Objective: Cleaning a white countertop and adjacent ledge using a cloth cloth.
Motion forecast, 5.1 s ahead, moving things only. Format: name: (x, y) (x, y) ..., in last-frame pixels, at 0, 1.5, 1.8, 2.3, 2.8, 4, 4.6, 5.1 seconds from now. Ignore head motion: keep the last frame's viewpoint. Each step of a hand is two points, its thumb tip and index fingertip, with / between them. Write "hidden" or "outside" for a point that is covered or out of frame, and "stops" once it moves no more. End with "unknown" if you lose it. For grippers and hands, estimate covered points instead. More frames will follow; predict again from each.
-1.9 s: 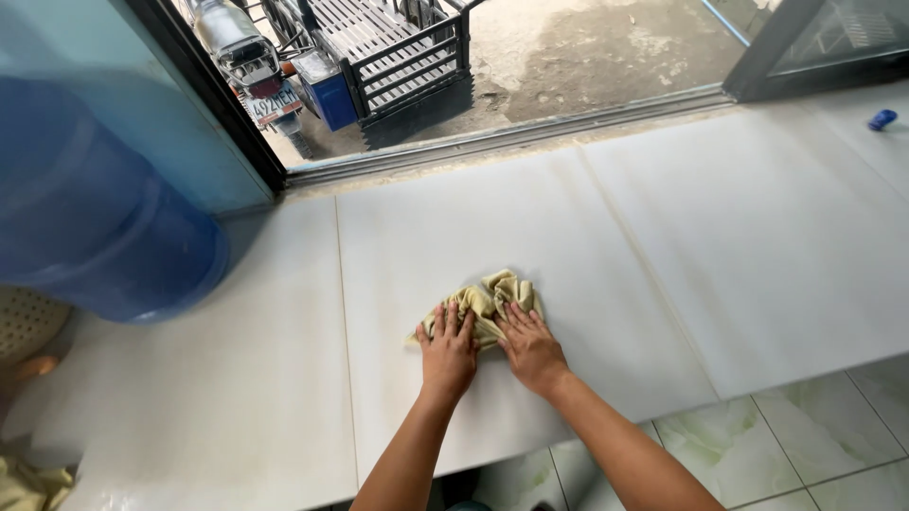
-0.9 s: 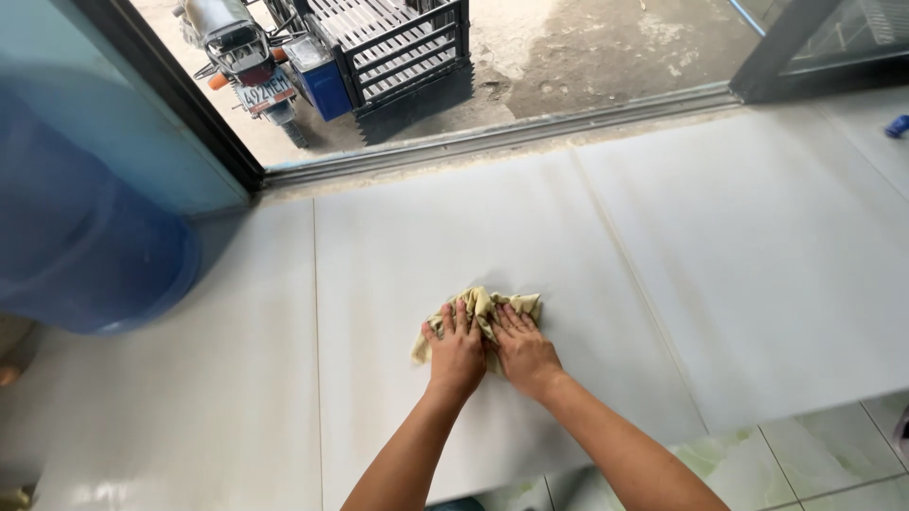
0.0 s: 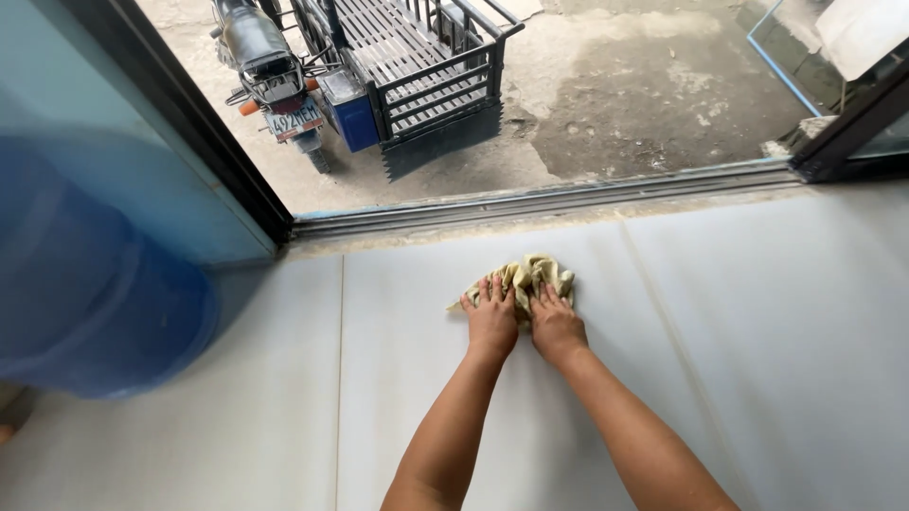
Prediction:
yellow wiping cloth: (520, 282) (565, 335) (559, 269) (584, 318) outside (591, 256) (626, 346) outside
left hand: (506, 310)/(511, 284) (561, 362)/(555, 333) (556, 287)/(552, 263) (574, 346)/(569, 315) outside (588, 273)/(585, 249) (621, 376)/(610, 339) outside
right hand: (536, 312)/(533, 294) (581, 370)/(576, 345) (573, 292)/(569, 272) (614, 352)/(599, 331) outside (611, 280)/(600, 260) (661, 382)/(639, 355) outside

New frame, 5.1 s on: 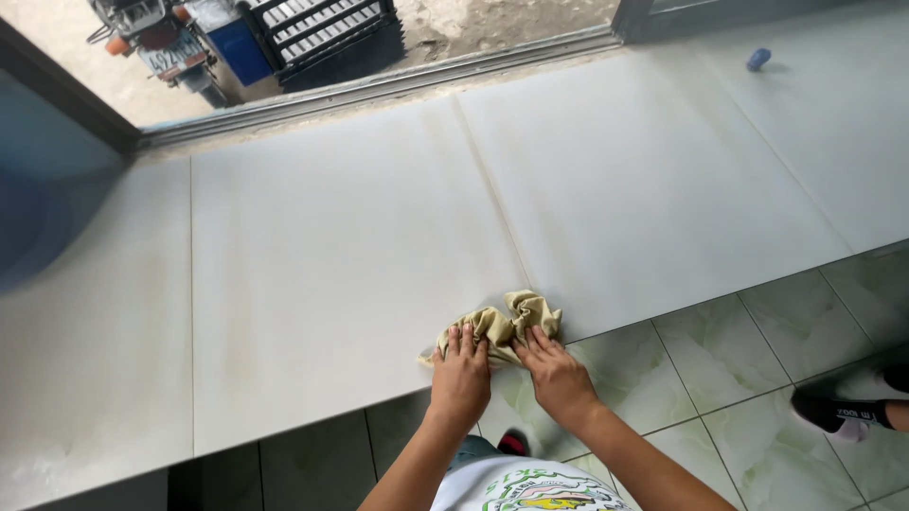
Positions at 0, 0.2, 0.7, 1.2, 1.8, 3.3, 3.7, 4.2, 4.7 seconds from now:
yellow wiping cloth: (500, 326) (502, 319) (476, 171) (465, 133) (461, 251) (429, 124) (427, 149) (434, 272) (449, 367)
left hand: (485, 362)/(482, 337) (507, 359)/(488, 324) (484, 199)/(472, 175) (464, 152)/(457, 128) (445, 276)/(446, 257) (430, 135)/(423, 117) (423, 177)/(417, 156) (423, 313)/(416, 287) (445, 414)/(427, 383)
right hand: (536, 362)/(518, 340) (527, 347)/(513, 328) (493, 184)/(484, 172) (483, 150)/(476, 142) (495, 282)/(477, 262) (443, 137)/(438, 119) (443, 173)/(438, 164) (470, 295)/(450, 273) (485, 394)/(466, 375)

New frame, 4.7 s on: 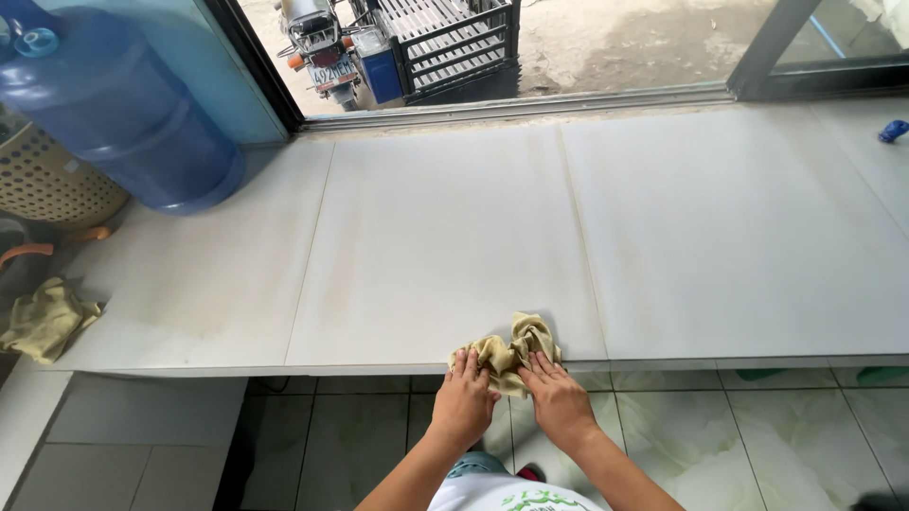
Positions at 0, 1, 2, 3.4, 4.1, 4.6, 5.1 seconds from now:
yellow wiping cloth: (508, 356) (492, 239) (505, 180) (461, 305) (483, 165) (479, 188) (450, 292)
left hand: (497, 395)/(486, 366) (488, 255)/(483, 236) (499, 209)/(499, 185) (449, 327)/(452, 316) (480, 176)/(478, 164) (467, 203)/(470, 197) (429, 314)/(434, 300)
right hand: (537, 388)/(522, 367) (496, 251)/(494, 234) (507, 205)/(512, 191) (468, 330)/(463, 305) (483, 176)/(489, 161) (485, 212)/(485, 193) (464, 315)/(458, 300)

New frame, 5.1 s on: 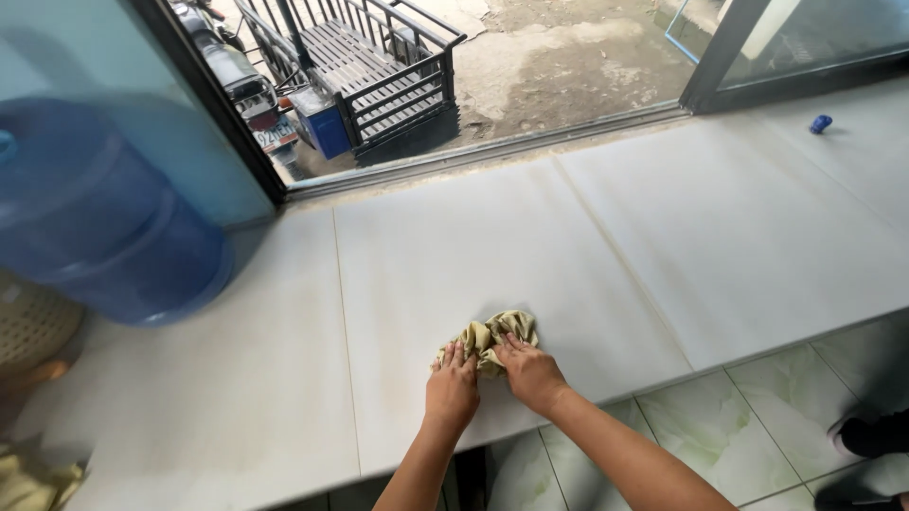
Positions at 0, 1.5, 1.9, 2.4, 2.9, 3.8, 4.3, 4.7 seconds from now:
yellow wiping cloth: (489, 339) (420, 227) (423, 204) (417, 274) (424, 414) (406, 333) (403, 225) (414, 215)
left hand: (473, 369)/(471, 352) (419, 249)/(414, 228) (420, 220)/(419, 206) (410, 300)/(409, 283) (413, 455)/(411, 428) (415, 366)/(401, 339) (404, 246)/(399, 229) (410, 235)/(407, 220)
right hand: (511, 361)/(499, 346) (424, 251)/(427, 233) (432, 222)/(428, 205) (437, 303)/(428, 284) (451, 462)/(437, 431) (418, 353)/(410, 329) (410, 242)/(407, 226) (423, 233)/(419, 222)

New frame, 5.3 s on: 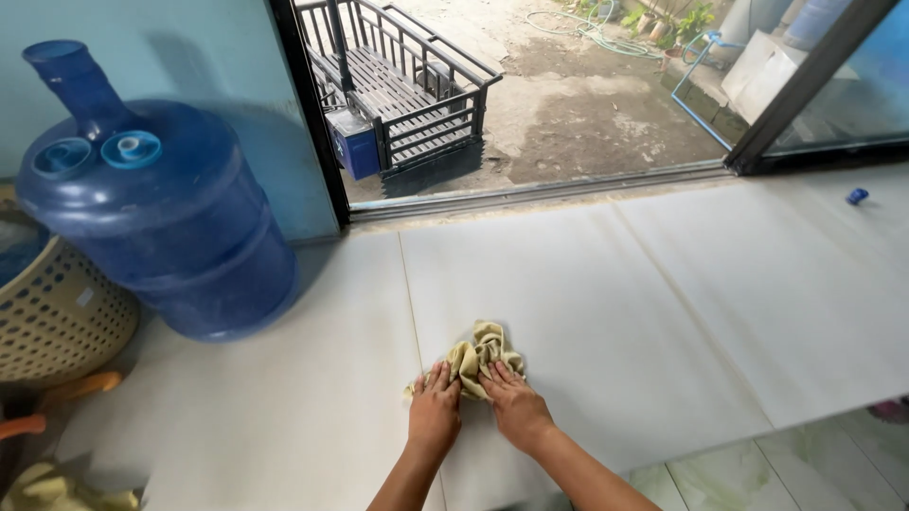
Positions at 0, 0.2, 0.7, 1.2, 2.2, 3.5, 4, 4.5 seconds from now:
yellow wiping cloth: (473, 362) (479, 430) outside (446, 409) (433, 257) (395, 423) (398, 255) (401, 272)
left hand: (450, 399)/(456, 376) (454, 475)/(454, 462) (462, 474)/(460, 470) (435, 447)/(427, 402) (428, 275)/(426, 255) (396, 460)/(386, 419) (394, 268)/(389, 245) (390, 292)/(392, 272)
right hand: (496, 399)/(482, 374) (504, 475)/(489, 446) (518, 478)/(499, 453) (443, 443)/(438, 400) (433, 278)/(432, 256) (403, 454)/(392, 422) (400, 269)/(397, 247) (409, 298)/(405, 276)

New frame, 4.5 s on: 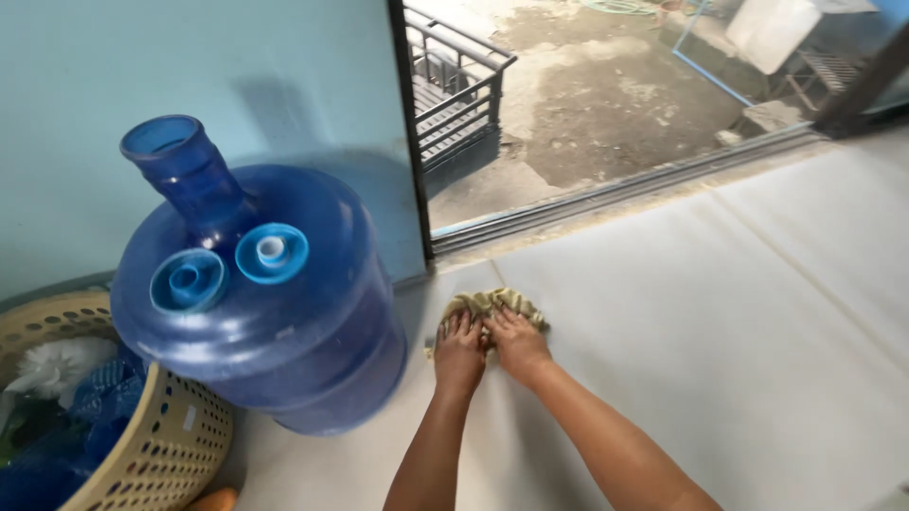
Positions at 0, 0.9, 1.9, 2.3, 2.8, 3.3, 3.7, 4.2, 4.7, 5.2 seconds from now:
yellow wiping cloth: (487, 312) outside (434, 429) outside outside outside (394, 507) outside outside (561, 416)
left hand: (483, 338)/(479, 315) outside (425, 453)/(417, 425) outside outside outside outside/(362, 489) outside outside (553, 438)/(545, 402)
right hand: (500, 339)/(489, 315) outside (444, 457)/(424, 426) outside outside outside outside/(364, 491) outside outside (564, 445)/(555, 407)

